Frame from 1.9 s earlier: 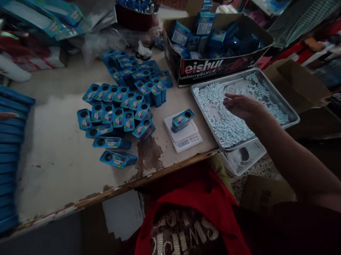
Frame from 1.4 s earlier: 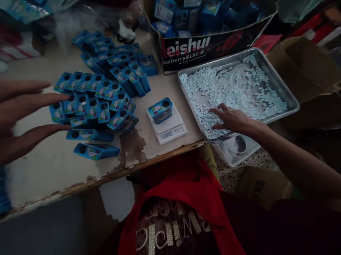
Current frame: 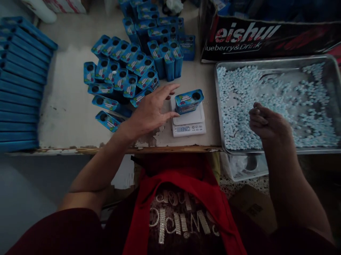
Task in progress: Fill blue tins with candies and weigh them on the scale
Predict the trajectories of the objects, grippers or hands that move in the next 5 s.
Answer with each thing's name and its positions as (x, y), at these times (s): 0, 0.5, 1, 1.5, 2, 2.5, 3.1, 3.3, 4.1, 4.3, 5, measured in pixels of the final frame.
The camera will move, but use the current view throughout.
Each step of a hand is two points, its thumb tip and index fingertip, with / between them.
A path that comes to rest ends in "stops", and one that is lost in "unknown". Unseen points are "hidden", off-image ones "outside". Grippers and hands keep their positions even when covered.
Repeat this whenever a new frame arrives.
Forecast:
blue candy tin: (189, 101) (189, 101) (189, 101) (189, 101) (195, 96) (213, 99) (236, 89) (234, 85) (257, 105) (257, 105) (199, 100)
handful of pale blue candies: hidden hidden hidden hidden hidden hidden hidden hidden (304, 96) (287, 95) (278, 115)
left hand: (184, 115)/(181, 86) (185, 118)/(182, 88) (172, 125)/(172, 107) (179, 116)/(178, 94) (195, 103)/(191, 89) (213, 106)/(208, 94) (233, 99)/(232, 87) (232, 94)/(231, 80) (254, 112)/(254, 101) (253, 112)/(255, 101) (204, 102)/(190, 92)
right hand: (251, 108)/(258, 107) (257, 111)/(267, 104) unknown

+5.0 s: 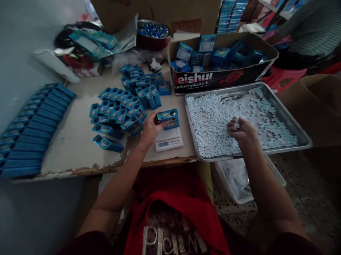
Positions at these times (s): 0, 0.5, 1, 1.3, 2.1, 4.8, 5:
blue candy tin: (168, 119) (164, 123) (164, 123) (164, 123) (164, 123) (64, 86) (68, 86)
blue candy tin: (135, 111) (135, 111) (135, 111) (135, 111) (135, 111) (138, 110) (151, 107)
handful of pale blue candies: (236, 124) (220, 120) (203, 113) (190, 113) (177, 111) hidden hidden
left hand: (172, 120)/(164, 115) (153, 125)/(148, 115) (140, 121)/(133, 113) (154, 126)/(146, 115) (157, 129)/(147, 115) (73, 91)/(65, 77) (67, 103)/(69, 90)
right hand: (230, 115)/(236, 118) (214, 114)/(220, 114) (197, 107)/(200, 106) (182, 105)/(188, 107) (165, 105)/(173, 110) (149, 111)/(148, 113) (159, 107)/(161, 108)

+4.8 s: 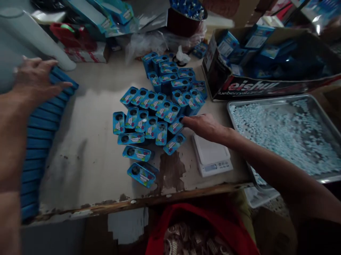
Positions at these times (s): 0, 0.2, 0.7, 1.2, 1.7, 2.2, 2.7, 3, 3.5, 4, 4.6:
blue candy tin: (178, 124) (202, 123) (223, 145) stops
handful of pale blue candies: hidden hidden hidden (271, 137) (253, 122) (248, 123) (243, 131) (243, 140) hidden hidden hidden
left hand: (79, 87)/(61, 63) (76, 110)/(73, 85) (123, 145)/(119, 119) (202, 168)/(210, 158) (215, 158)/(208, 138) (203, 159)/(198, 141) (203, 160)/(196, 141) (203, 158)/(196, 141) (214, 145)/(211, 140) (213, 141)/(207, 139) (211, 138)/(207, 139)
right hand: (191, 125)/(184, 126) (209, 124)/(206, 122) unknown

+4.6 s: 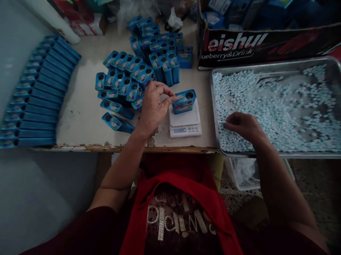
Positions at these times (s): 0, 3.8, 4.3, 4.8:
blue candy tin: (184, 101) (67, 43) (65, 40) (65, 40)
left hand: (174, 96)/(170, 97) (62, 19)/(57, 25) (72, 33)/(43, 13) (142, 109)/(138, 94)

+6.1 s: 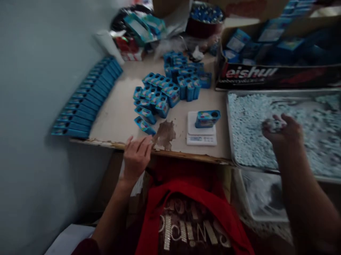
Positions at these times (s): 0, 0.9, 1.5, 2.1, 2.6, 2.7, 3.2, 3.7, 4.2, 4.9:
blue candy tin: (207, 118) (209, 119) (254, 124) (211, 118) (203, 120) (203, 120) (203, 120) (202, 120) (229, 115) (217, 115)
handful of pale blue candies: (274, 125) (271, 130) (285, 122) (271, 133) (263, 135) (261, 135) (252, 129) (251, 115) hidden hidden
left hand: (151, 146)/(157, 136) (208, 123)/(207, 111) (250, 130)/(257, 119) (217, 122)/(208, 113) (193, 124)/(187, 108) (187, 123)/(182, 112) (185, 126)/(177, 110) (202, 128)/(196, 115) (220, 119)/(232, 116) (219, 121)/(210, 113)
right hand: (279, 111)/(276, 125) (276, 119)/(281, 127) (319, 91)/(290, 109) (269, 126)/(277, 125) (257, 127)/(262, 126) (256, 127)/(259, 128) (247, 121)/(248, 121) (243, 107)/(248, 109) (249, 113)/(241, 118) (231, 111)/(232, 114)

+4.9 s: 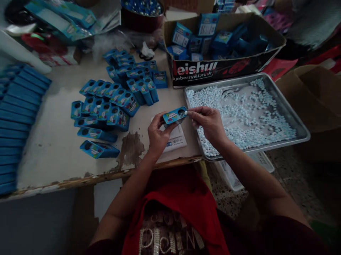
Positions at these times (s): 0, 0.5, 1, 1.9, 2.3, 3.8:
blue candy tin: (175, 116) (111, 121) (67, 148) (1, 188) stops
blue candy tin: (99, 149) (99, 149) (99, 149) (100, 151) (140, 134) (166, 121)
left hand: (179, 121)/(169, 114) (121, 128)/(107, 115) unknown
right hand: (184, 111)/(188, 112) (197, 111)/(199, 109) (133, 129)/(123, 125) (107, 141)/(116, 144) (139, 135)/(155, 130) (222, 114)/(221, 120)

